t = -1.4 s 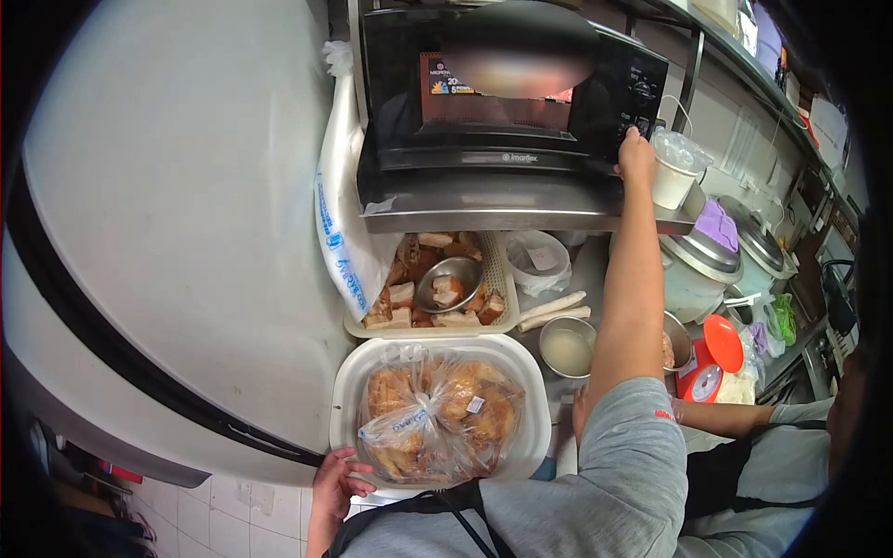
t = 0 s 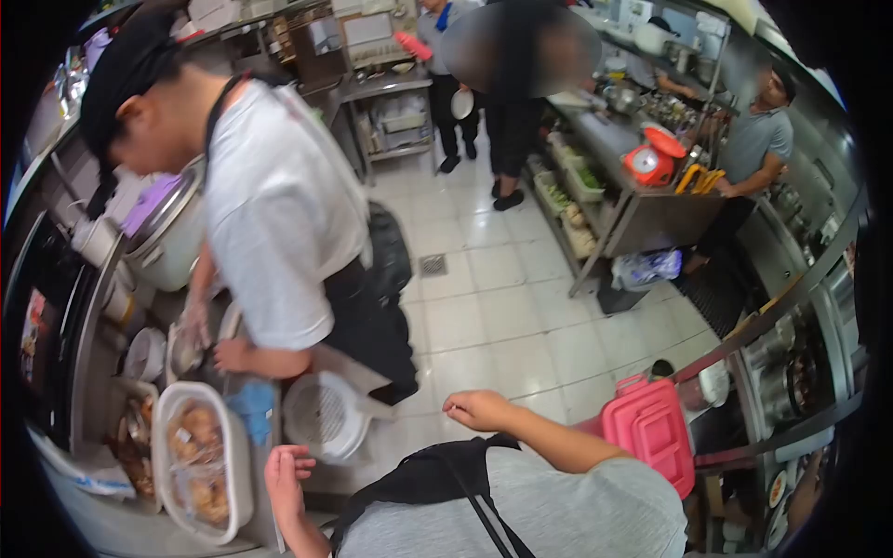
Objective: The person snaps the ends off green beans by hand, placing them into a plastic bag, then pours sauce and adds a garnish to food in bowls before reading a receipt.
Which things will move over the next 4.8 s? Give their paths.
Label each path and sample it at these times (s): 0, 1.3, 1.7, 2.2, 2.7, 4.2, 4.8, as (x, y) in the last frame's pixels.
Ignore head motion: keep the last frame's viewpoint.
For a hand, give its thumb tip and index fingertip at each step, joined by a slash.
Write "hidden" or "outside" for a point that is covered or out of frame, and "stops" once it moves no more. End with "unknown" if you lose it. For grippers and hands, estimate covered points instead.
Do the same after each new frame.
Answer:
small purple cloth: hidden (283, 151) (283, 151) (283, 151) (279, 152) (283, 132) (283, 132)
left hand: (286, 450)/(298, 451) (428, 140)/(444, 151) (406, 135)/(408, 142) (346, 137)/(344, 143) (290, 151)/(281, 151) (288, 143)/(288, 155) (320, 126)/(326, 127)
right hand: (452, 413)/(449, 409) (554, 249)/(558, 252) (460, 164)/(460, 168) (438, 172)/(443, 174) (442, 178)/(444, 182) (348, 91)/(345, 88) (334, 93)/(331, 91)

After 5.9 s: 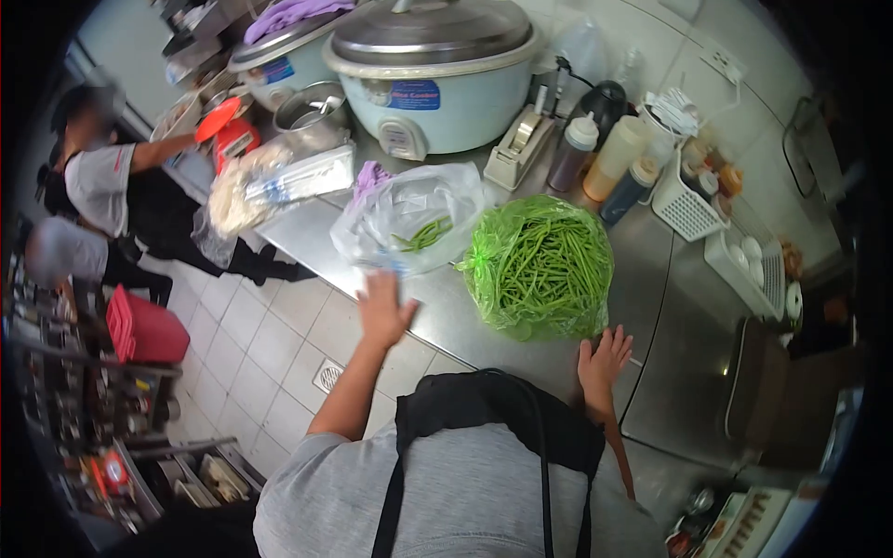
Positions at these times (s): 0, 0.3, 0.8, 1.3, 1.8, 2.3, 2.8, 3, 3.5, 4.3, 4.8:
small purple cloth: (370, 179) (370, 179) (370, 179) (370, 179) (356, 246) (360, 202) stops
green plastic bag of green beans: (541, 268) (541, 268) (541, 268) (541, 268) (541, 268) (541, 268) (549, 270) (554, 272) (579, 309) (569, 308) (567, 307)
translucent white plastic bag with blue print: (412, 219) (412, 219) (412, 219) (412, 219) (412, 219) (412, 219) (412, 219) (412, 219) (412, 219) (412, 219) (466, 220)
left hand: (412, 302)/(388, 272) (319, 261)/(297, 261) (339, 181)/(337, 179) (348, 240)/(339, 229) (355, 257)/(343, 256) (465, 238)/(455, 218) (521, 247)/(510, 221) (523, 257)/(513, 234) (547, 310)/(539, 285) (505, 278)/(495, 260) (510, 273)/(504, 248)
right hand: (587, 345)/(608, 330) (587, 342)/(606, 324) (587, 342)/(606, 319) (588, 340)/(606, 318) (587, 340)/(606, 320) (586, 343)/(607, 319) (590, 327)/(602, 316) (605, 325)/(606, 321) (643, 319)/(647, 322) (614, 319)/(619, 310) (616, 321)/(619, 314)

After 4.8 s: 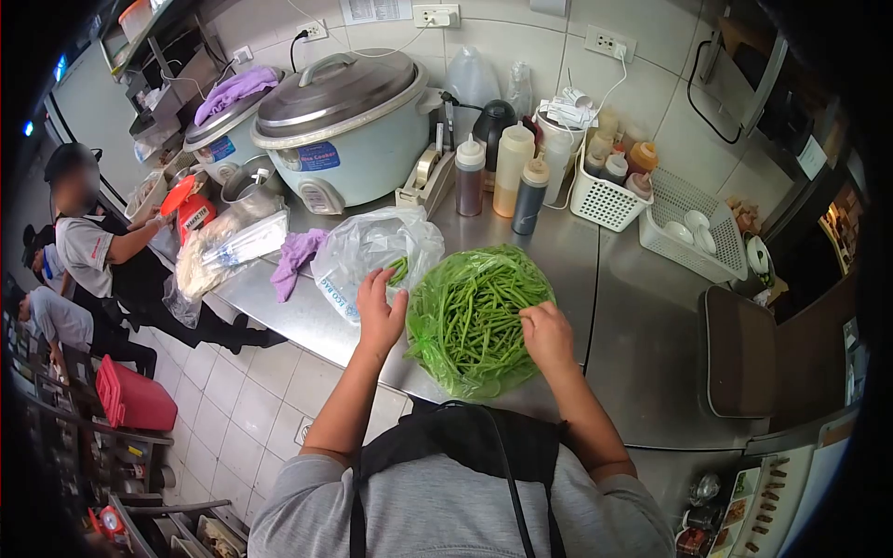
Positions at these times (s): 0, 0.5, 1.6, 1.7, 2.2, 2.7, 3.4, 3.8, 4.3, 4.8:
small bunch of green beans: hidden (516, 316) (482, 315) (479, 316) (482, 324) (462, 326) (317, 330) (223, 367) (197, 356) (229, 309)
left hand: (401, 293)/(392, 271) (517, 328)/(523, 305) (486, 319)/(489, 329) (480, 316)/(484, 327) (483, 322)/(488, 333) (460, 301)/(469, 309) (301, 316)/(310, 317) (209, 356)/(214, 355) (185, 345)/(189, 345) (213, 296)/(216, 294)
right hand: (523, 320)/(525, 313) (531, 294)/(526, 288) (543, 280)/(529, 291) (520, 290)/(515, 286) (498, 310)/(498, 311) (489, 321)/(486, 313) (454, 282)/(452, 260) (278, 263)/(278, 263) (293, 250)/(294, 249) (247, 320)/(249, 330)

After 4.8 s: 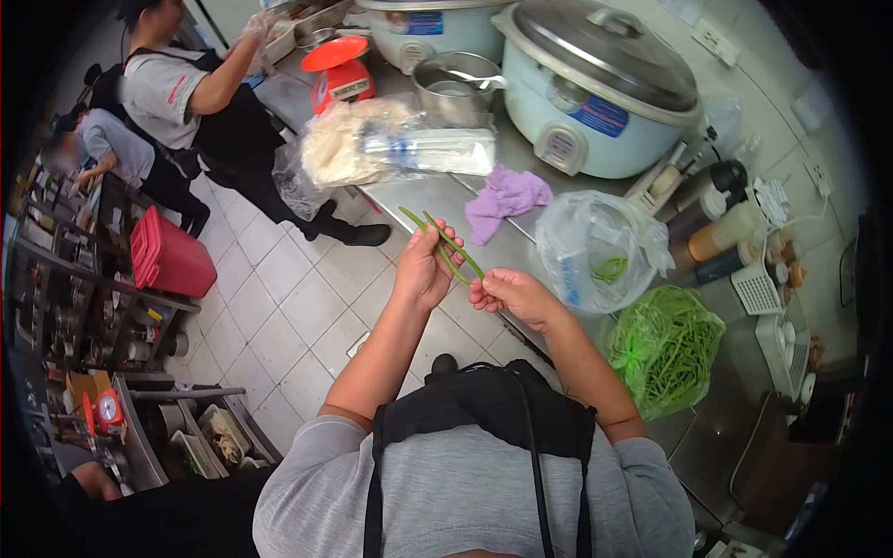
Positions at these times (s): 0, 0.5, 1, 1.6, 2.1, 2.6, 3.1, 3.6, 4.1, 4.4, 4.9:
small bunch of green beans: (442, 247) (620, 291) (670, 321) (660, 277) (625, 251) stops
handful of green beans: hidden hidden hidden hidden hidden hidden hidden (695, 367) (697, 361) (698, 343) (700, 352)
left hand: (434, 225)/(441, 224) (651, 292)/(654, 293) (691, 313)/(694, 315) (686, 289)/(686, 287) (698, 327)/(704, 312) (702, 336)/(700, 334) (678, 364)/(672, 354) (683, 374)/(684, 367) (697, 372)/(689, 368) (706, 342)/(702, 345) (700, 347)/(698, 349)
right hand: (485, 280)/(474, 289) (651, 330)/(649, 329) (693, 363)/(695, 360) (714, 351)/(716, 363) (717, 347)/(719, 348) (728, 355)/(723, 359) (714, 362)/(715, 360) (717, 363)/(712, 363) (713, 353)/(712, 355) (705, 375)/(701, 370) (718, 368)/(712, 368)

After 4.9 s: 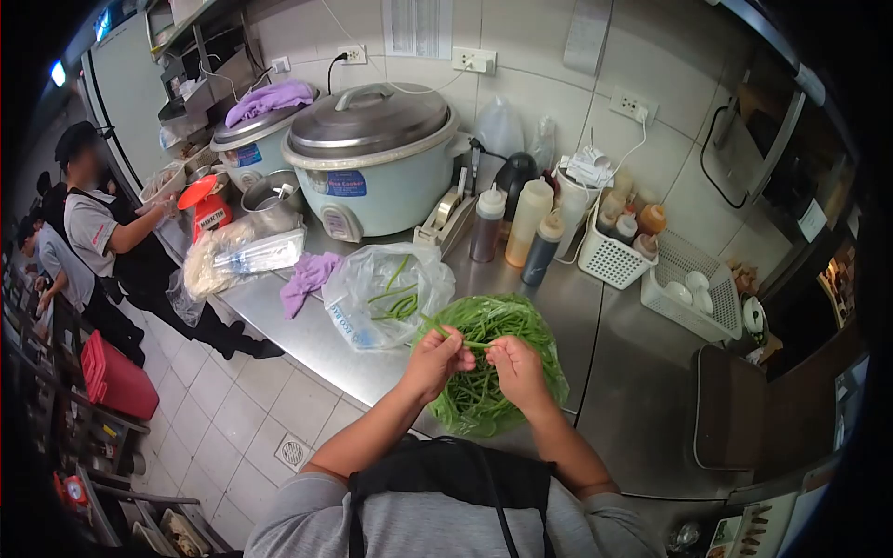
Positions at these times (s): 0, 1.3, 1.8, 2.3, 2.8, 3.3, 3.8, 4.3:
handful of green beans: (458, 339) (450, 330) (471, 347) (462, 344) (471, 355) (430, 344) (455, 337) (435, 328)
left hand: (456, 334)/(459, 338) (458, 342)/(465, 331) (478, 355)/(482, 354) (466, 337)/(473, 340) (474, 359)/(479, 355) (442, 342)/(445, 341) (464, 336)/(470, 336) (443, 324)/(451, 324)
right hand: (494, 348)/(491, 351) (492, 341)/(499, 338) (506, 351)/(509, 352) (496, 364)/(497, 360) (493, 344)/(497, 347) (466, 346)/(471, 345) (488, 335)/(484, 343) (498, 333)/(499, 336)

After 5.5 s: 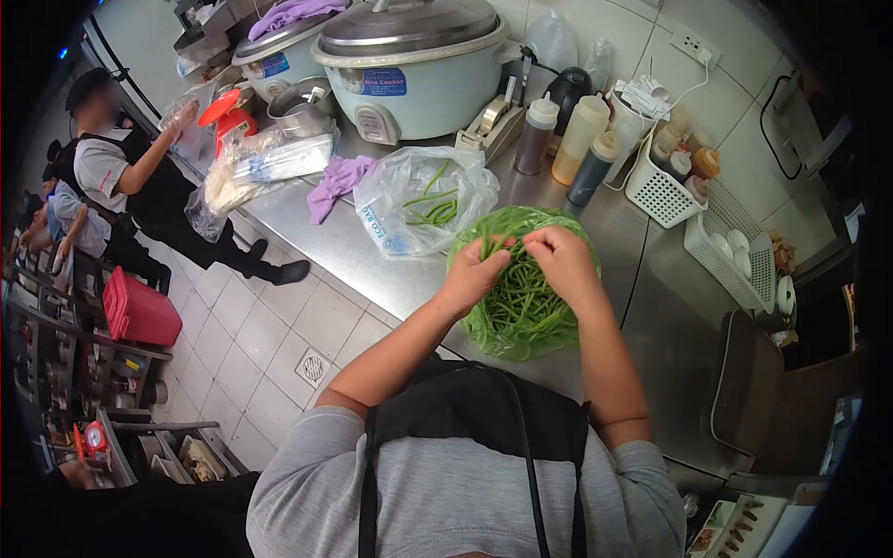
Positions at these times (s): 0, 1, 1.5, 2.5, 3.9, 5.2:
handful of green beans: (495, 248) (504, 253) (502, 245) (416, 195) (422, 216) (422, 216)
single green bean: hidden hidden hidden hidden (518, 272) (499, 287)
left hand: (507, 253)/(513, 246) (506, 242)/(511, 247) (513, 249)/(518, 251) (448, 216)/(444, 206) (520, 272)/(521, 248) (486, 245)/(505, 266)
right hand: (532, 244)/(529, 241) (541, 262)/(534, 270) (527, 257)/(527, 261) (510, 280)/(503, 273) (537, 261)/(532, 253) (578, 270)/(572, 276)

